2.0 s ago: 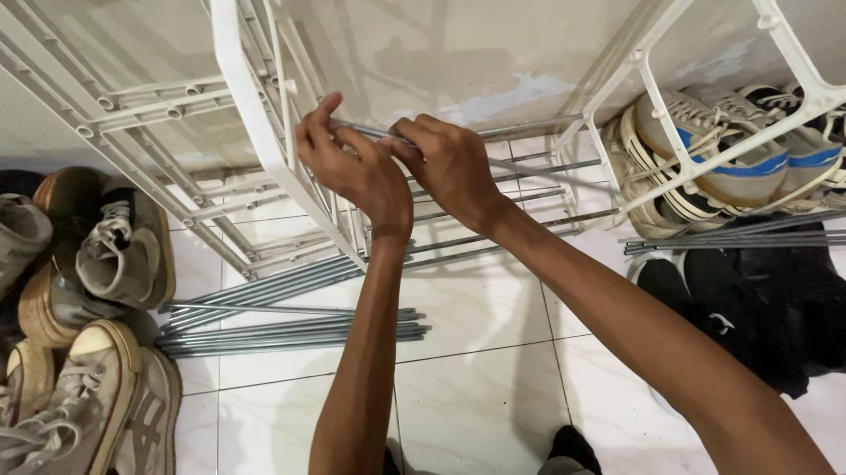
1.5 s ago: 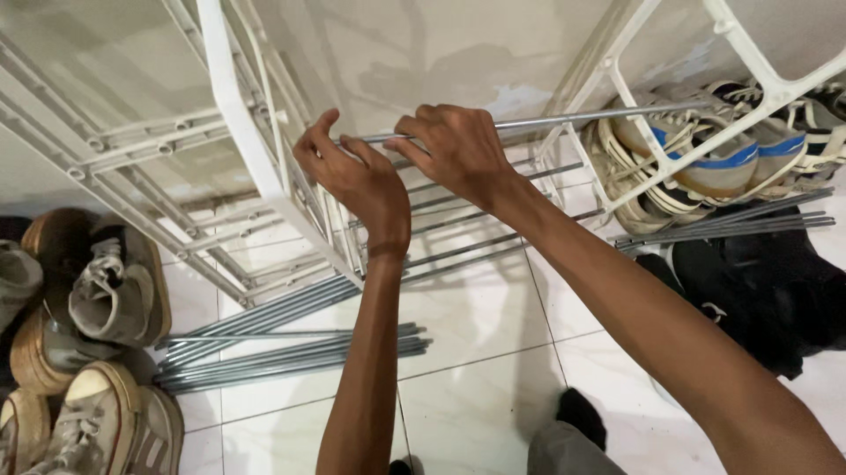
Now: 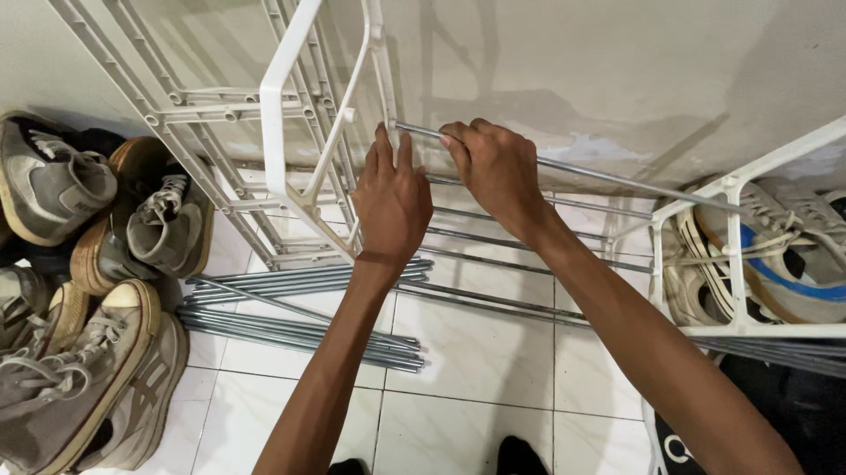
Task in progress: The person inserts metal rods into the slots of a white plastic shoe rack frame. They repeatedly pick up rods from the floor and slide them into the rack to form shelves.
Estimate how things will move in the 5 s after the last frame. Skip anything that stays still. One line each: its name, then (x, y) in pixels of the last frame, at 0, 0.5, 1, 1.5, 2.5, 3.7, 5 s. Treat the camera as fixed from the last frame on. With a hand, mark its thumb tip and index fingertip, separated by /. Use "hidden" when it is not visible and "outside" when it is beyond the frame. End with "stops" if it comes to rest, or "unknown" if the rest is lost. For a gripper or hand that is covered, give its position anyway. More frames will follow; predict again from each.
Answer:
gray metal rod: (568, 166) (585, 177) (578, 169) (578, 158) (559, 152) (556, 156) (550, 154)
white plastic rack side frame: (337, 139) (328, 138) (321, 133) (317, 123) (316, 119) (369, 116) (504, 178)
white plastic rack side frame: (753, 244) (753, 244) (753, 244) (753, 244) (753, 244) (753, 244) outside
left hand: (419, 172)/(404, 135) (410, 179)/(391, 137) (414, 180)/(397, 137) (438, 187)/(426, 164) (424, 174)/(409, 147) (421, 158)/(412, 144) (666, 181)/(681, 171)
right hand: (444, 138)/(444, 132) (442, 135)/(445, 135) (435, 142)/(440, 131) (434, 131)/(440, 126) (418, 128)/(419, 123) (432, 125)/(437, 124) (696, 209)/(721, 189)

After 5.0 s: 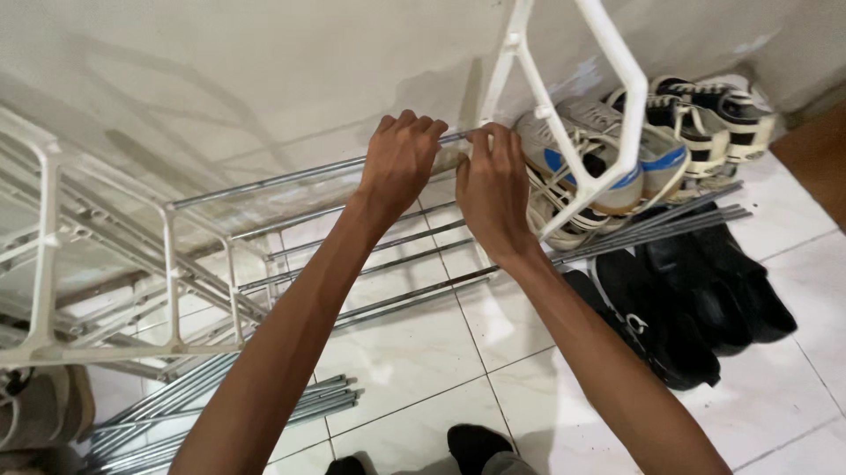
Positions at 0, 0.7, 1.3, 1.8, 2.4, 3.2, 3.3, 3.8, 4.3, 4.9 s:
gray metal rod: (328, 168) (333, 168) (332, 172) (333, 174) (335, 178) (335, 179) (336, 179) (335, 180) (337, 183) (335, 188)
white plastic rack side frame: (549, 119) (561, 119) (570, 121) (573, 121) (577, 120) (578, 120) (578, 120) (576, 118) (578, 120) (582, 126)
left hand: (434, 147)/(441, 133) (460, 151)/(479, 125) (460, 146)/(479, 119) (461, 142)/(473, 122) (459, 144)/(488, 119) (465, 139)/(484, 120) (465, 140)/(484, 121) (463, 141)/(488, 119) (474, 141)/(472, 132) (465, 147)/(472, 136)
right hand: (464, 161)/(469, 137) (498, 175)/(509, 123) (504, 177)/(515, 121) (504, 172)/(515, 125) (510, 171)/(516, 125) (510, 162)/(513, 126) (509, 160)/(512, 127) (508, 161)/(509, 126) (504, 146)/(507, 123) (499, 142)/(502, 126)

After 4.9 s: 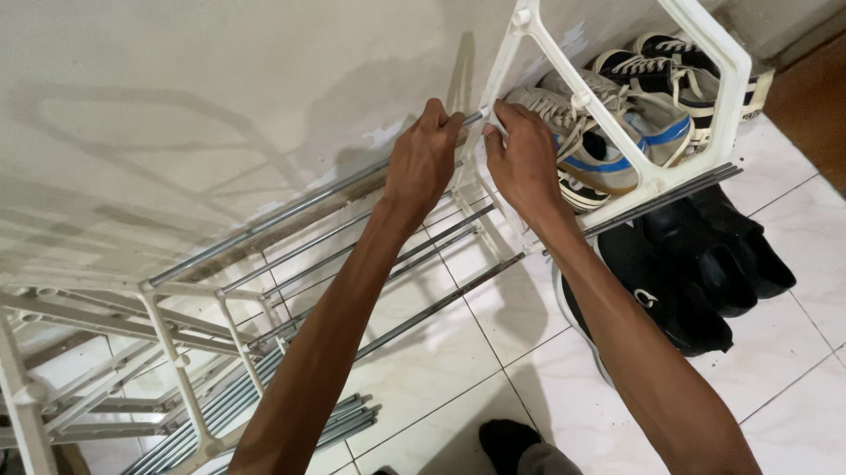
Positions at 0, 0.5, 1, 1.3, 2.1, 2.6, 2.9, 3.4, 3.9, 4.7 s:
gray metal rod: (317, 197) (313, 210) (312, 208) (312, 206) (313, 205) (313, 200) (300, 176) (287, 155) stops
white plastic rack side frame: (582, 102) (579, 101) (578, 101) (572, 99) (578, 101) (569, 92) (552, 75) (475, 155) stops
left hand: (452, 135)/(458, 123) (457, 132)/(459, 121) (450, 137)/(456, 127) (447, 135)/(455, 126) (463, 123)/(457, 133) (462, 124)/(451, 132) (451, 104)/(447, 94) (473, 154)/(480, 146) (542, 257)/(541, 251) (571, 264)/(573, 248)
right hand: (488, 127)/(488, 109) (486, 128)/(493, 104) (483, 131)/(489, 103) (481, 132)/(490, 102) (490, 130)/(503, 104) (485, 137)/(507, 94) (470, 164)/(499, 109) (484, 210)/(494, 170) (569, 267)/(572, 256) (596, 264)/(598, 245)

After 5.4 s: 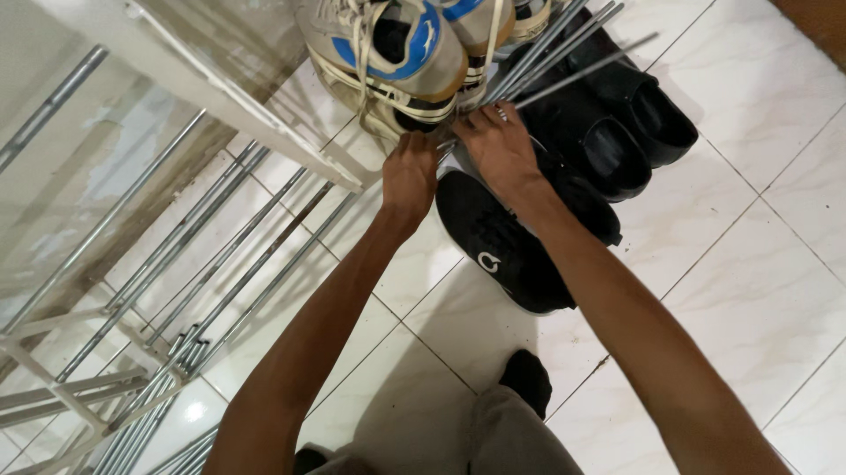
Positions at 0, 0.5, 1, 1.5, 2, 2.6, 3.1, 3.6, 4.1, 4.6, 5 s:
gray metal rod: (549, 90) (527, 125) (375, 222) (178, 260) outside outside outside outside (11, 290) outside outside
white plastic rack side frame: (46, 402) (46, 402) (46, 402) (46, 402) outside outside outside outside outside outside outside
left hand: (426, 164)/(432, 151) (384, 210)/(384, 186) (209, 254)/(194, 250) outside outside outside outside outside outside outside outside
right hand: (473, 137)/(458, 121) (433, 187)/(412, 177) (234, 260)/(222, 250) outside outside outside outside outside outside outside outside

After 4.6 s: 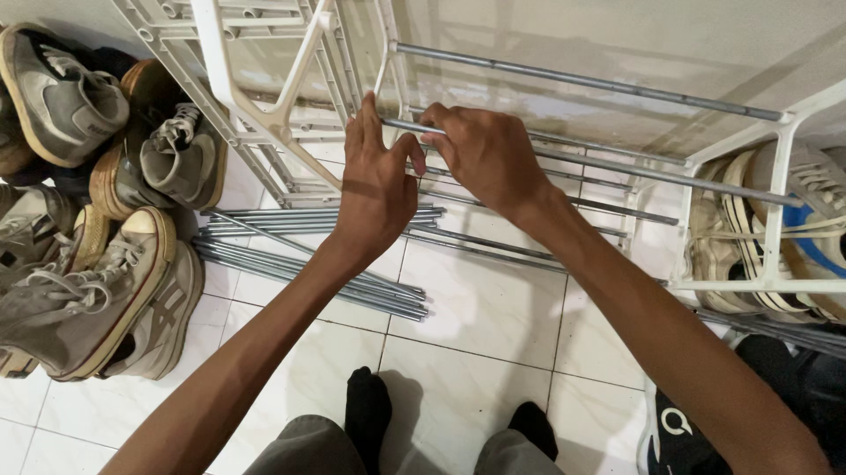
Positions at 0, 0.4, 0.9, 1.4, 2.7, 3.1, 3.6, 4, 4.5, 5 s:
gray metal rod: (591, 161) (590, 155) (579, 165) (582, 171) (575, 160) (524, 173) (519, 176) (519, 172) (546, 162) (555, 164)
white plastic rack side frame: (776, 198) (776, 198) (776, 198) (776, 198) (776, 198) (776, 198) (776, 198) outside outside outside
left hand: (403, 171)/(411, 160) (406, 168)/(411, 148) (408, 180)/(410, 159) (405, 174)/(407, 155) (411, 158)/(414, 125) (457, 161)/(455, 127) (591, 209)/(600, 184) (645, 212)/(660, 209) (678, 203)/(699, 193) (691, 204)/(714, 194)
right hand: (424, 140)/(429, 122) (422, 138)/(421, 123) (415, 128)/(419, 129) (419, 138)/(417, 123) (404, 119)/(416, 124) (476, 103)/(494, 121) (636, 149)/(646, 147) (718, 236)/(750, 199) (714, 259)/(762, 216) (718, 271)/(767, 229)

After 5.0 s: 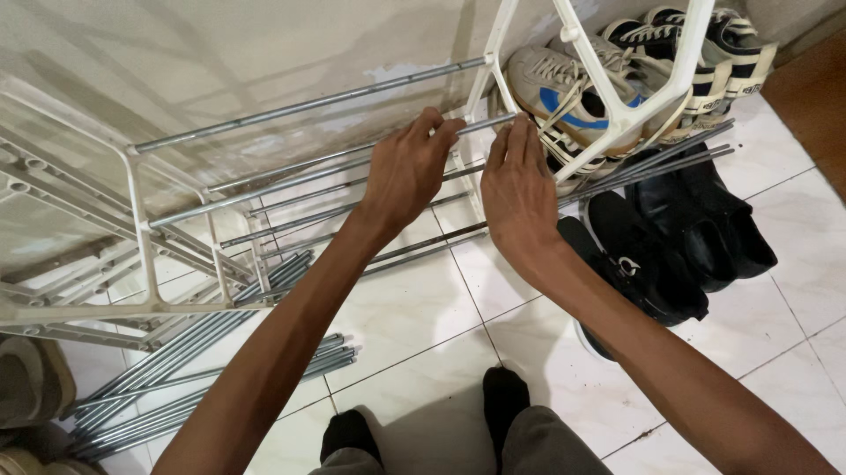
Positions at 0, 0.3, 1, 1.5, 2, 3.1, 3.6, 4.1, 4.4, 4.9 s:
white plastic rack side frame: (571, 66) (568, 59) (560, 51) (562, 49) (562, 49) (556, 37) (561, 30) (555, 33) (559, 32) (562, 31)
left hand: (453, 140)/(460, 124) (447, 142)/(458, 127) (436, 136)/(447, 120) (438, 133)/(450, 114) (437, 132)/(448, 116) (456, 114)/(446, 118) (456, 117)/(448, 122) (458, 116)/(450, 114) (449, 123)/(435, 121) (450, 113)/(439, 129)
right hand: (508, 174)/(513, 127) (508, 171)/(515, 124) (513, 166)/(512, 109) (507, 157)/(518, 106) (509, 162)/(518, 106) (494, 154)/(509, 93) (502, 146)/(512, 87) (497, 144)/(514, 84) (494, 140)/(514, 77) (499, 140)/(514, 77)

